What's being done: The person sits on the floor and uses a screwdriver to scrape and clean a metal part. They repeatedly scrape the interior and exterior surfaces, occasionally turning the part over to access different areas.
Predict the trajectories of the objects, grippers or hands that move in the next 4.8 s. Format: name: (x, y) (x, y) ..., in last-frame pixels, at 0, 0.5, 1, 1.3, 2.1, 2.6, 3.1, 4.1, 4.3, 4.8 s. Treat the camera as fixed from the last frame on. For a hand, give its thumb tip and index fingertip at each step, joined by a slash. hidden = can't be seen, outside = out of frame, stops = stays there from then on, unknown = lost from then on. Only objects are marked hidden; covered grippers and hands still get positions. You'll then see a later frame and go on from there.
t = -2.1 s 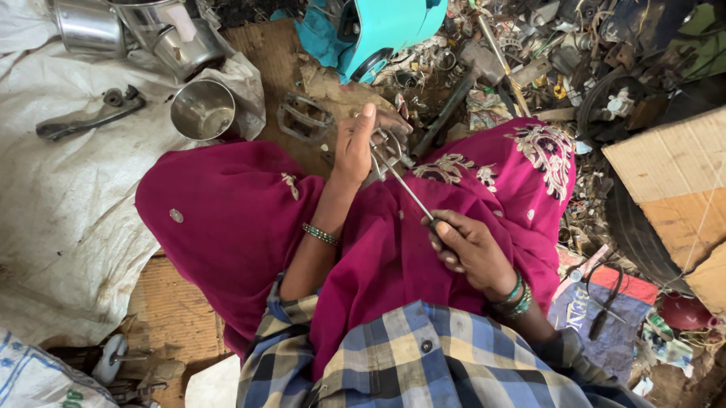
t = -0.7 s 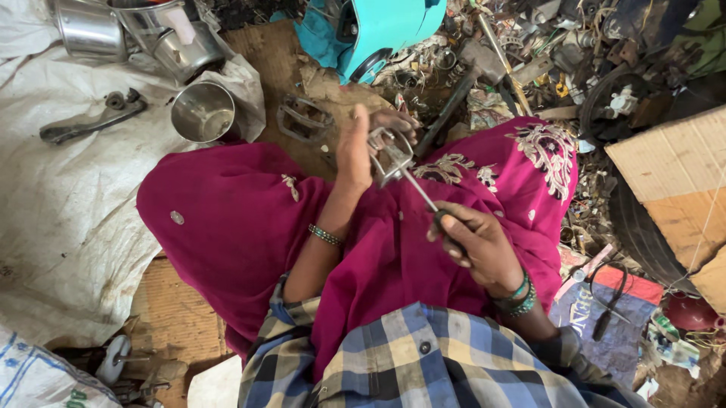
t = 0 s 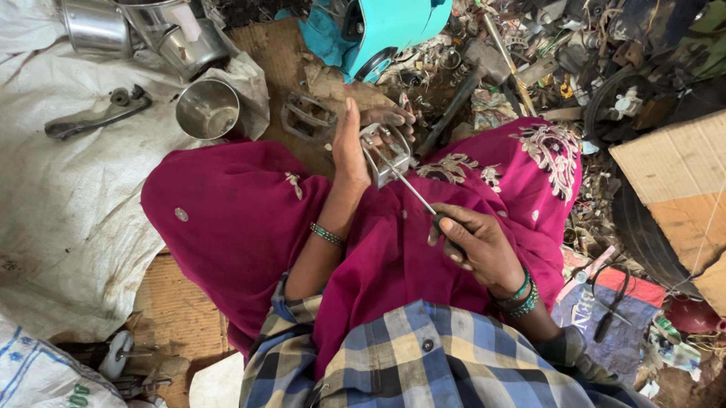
screwdriver with dark handle: (425, 204) (431, 208) (430, 203) (430, 198) (433, 202) (434, 201) (433, 201) (435, 198) (435, 196) (441, 149)
left hand: (347, 100)/(395, 119) (373, 109)/(407, 122) (364, 108)/(398, 120) (348, 101)/(382, 107) (357, 108)/(398, 134) (358, 107)/(398, 131) (370, 111)/(404, 132) (378, 109)/(406, 130) (380, 113)/(404, 128) (354, 104)/(394, 98)
right hand: (447, 223)/(431, 208) (451, 227)/(438, 215) (439, 225)/(441, 201) (446, 218)/(437, 201) (453, 223)/(441, 209) (455, 223)/(443, 208) (454, 222)/(441, 210) (447, 221)/(444, 205) (445, 221)/(449, 200) (430, 196)/(440, 171)

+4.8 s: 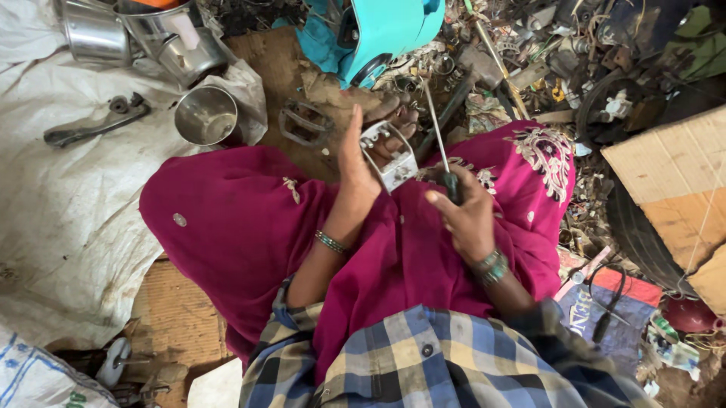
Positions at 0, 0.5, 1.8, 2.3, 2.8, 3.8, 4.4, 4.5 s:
screwdriver with dark handle: (441, 150) (437, 142) (428, 191) (425, 202) (423, 200) (420, 200) (419, 205) (418, 207)
left hand: (355, 106)/(394, 100) (352, 117)/(399, 112) (334, 107)/(374, 114) (352, 111)/(385, 118) (352, 115)/(384, 122) (333, 107)/(380, 116) stops
right hand: (430, 197)/(440, 172) (414, 179)/(429, 160) (446, 222)/(440, 197) (453, 215)/(429, 233) (437, 217)/(427, 226) (441, 225)/(433, 206) (443, 223)/(429, 212) (441, 223)/(423, 218)

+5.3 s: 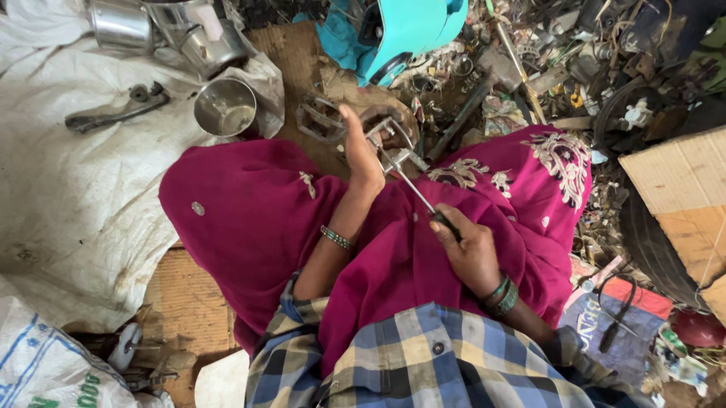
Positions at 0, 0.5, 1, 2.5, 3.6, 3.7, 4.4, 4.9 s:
screwdriver with dark handle: (424, 201) (312, 14) (322, 33) (422, 184) (428, 179) (426, 177) (410, 198) (411, 198)
silver metal frame part: (388, 145) (346, 128) (360, 129) (373, 137) (375, 134) (372, 136) (377, 139) (378, 138)
left hand: (339, 112)/(383, 108) (289, 102)/(329, 95) (315, 99)/(361, 99) (335, 93)/(376, 103) (332, 98)/(366, 97) (327, 101)/(374, 104) (330, 99)/(381, 106) (333, 100)/(379, 104)
right hand: (434, 224)/(437, 206) (356, 28)/(352, 50) (352, 69)/(337, 60) (444, 200)/(427, 197) (433, 201)/(443, 183) (433, 201)/(442, 183) (433, 209)/(410, 222) (433, 209)/(411, 223)

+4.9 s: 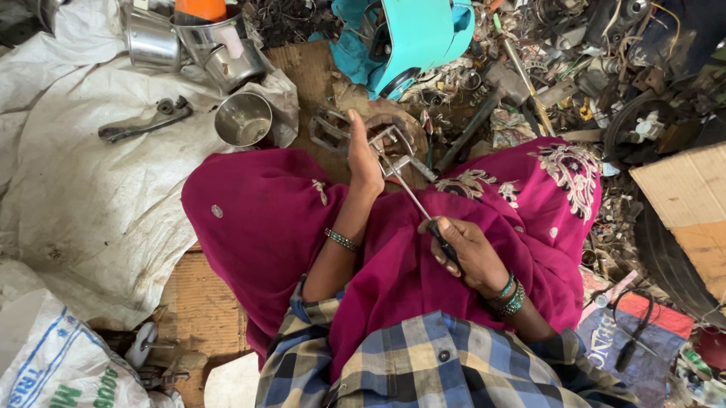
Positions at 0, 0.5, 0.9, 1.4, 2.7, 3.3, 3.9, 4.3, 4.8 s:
left hand: (348, 114)/(392, 118) (346, 113)/(389, 114) (349, 114)/(396, 120) (351, 118)/(382, 114) (359, 117)/(394, 114) (338, 115)/(375, 112) (341, 113)/(387, 121) stops
right hand: (444, 219)/(422, 233) (443, 219)/(422, 232) (447, 217)/(425, 232) (446, 219)/(425, 231) (440, 226)/(426, 231) (436, 219)/(437, 203) (445, 214)/(429, 219) (448, 214)/(430, 222) (441, 219)/(427, 231)

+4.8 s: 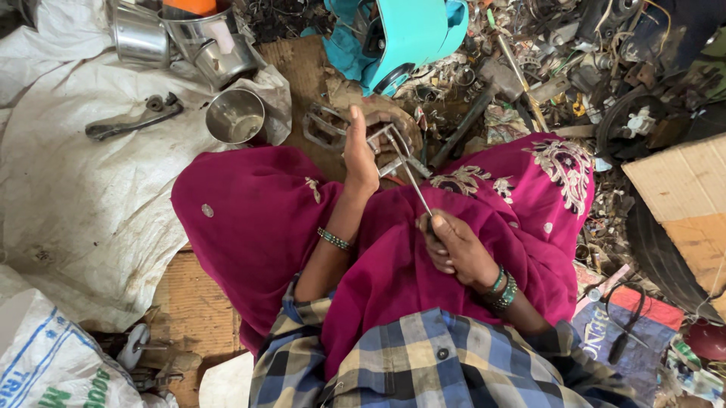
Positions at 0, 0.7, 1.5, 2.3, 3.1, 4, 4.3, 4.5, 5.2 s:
screwdriver with dark handle: (423, 201) (428, 188) (416, 205) (415, 205) (418, 207) (417, 199) (416, 193) (417, 194) (591, 113)
silver metal frame part: (387, 150) (387, 147) (382, 150) (384, 151) (386, 149) (387, 146) (375, 146) stops
left hand: (351, 113)/(383, 114) (353, 114)/(382, 115) (333, 108)/(381, 116) (337, 110)/(384, 119) (343, 112)/(391, 116) (337, 117)/(384, 114) (323, 114)/(357, 108) (322, 115)/(368, 113) (320, 109)/(362, 108)
right hand: (436, 217)/(423, 229) (429, 209)/(439, 200) (434, 225)/(418, 223) (433, 222)/(416, 223) (441, 221)/(422, 228) (424, 225)/(428, 210) (426, 218)/(433, 196) (425, 219)/(428, 200) (570, 135)/(585, 120)

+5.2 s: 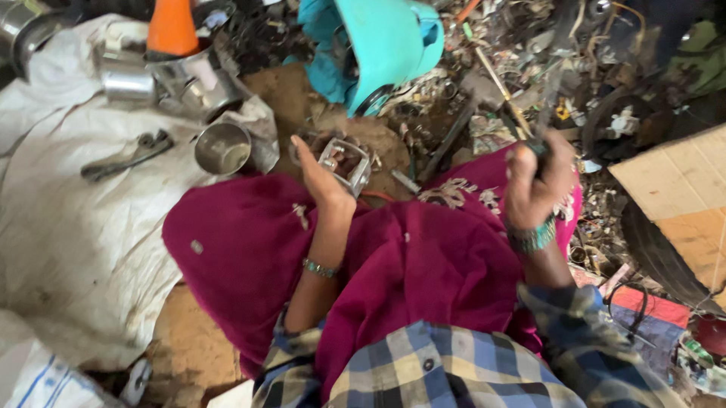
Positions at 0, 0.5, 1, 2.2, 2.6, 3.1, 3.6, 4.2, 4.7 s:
screwdriver with dark handle: (544, 122) (493, 77) (492, 75) (497, 98) stops
silver metal frame part: (345, 165) (393, 159) (389, 162) (403, 141) (415, 144) (412, 143) stops
small dark round metal piece: hidden hidden hidden (442, 129) (438, 138) (427, 140) (421, 137) (429, 138) (435, 130)
left hand: (292, 137)/(333, 133) (376, 117)/(387, 122) (368, 130)/(386, 137) (417, 137)/(415, 129) (432, 147)/(427, 127) (426, 144)/(419, 128) (424, 146)/(412, 125) (418, 138)/(416, 135) (422, 142)/(415, 129)
right hand: (527, 146)/(540, 129) (495, 98)/(509, 79) (483, 103)/(500, 78) (449, 131)/(443, 123) (444, 142)/(438, 134) (431, 148)/(427, 140) (434, 136)/(426, 128) (431, 144)/(421, 128) (448, 128)/(437, 125)

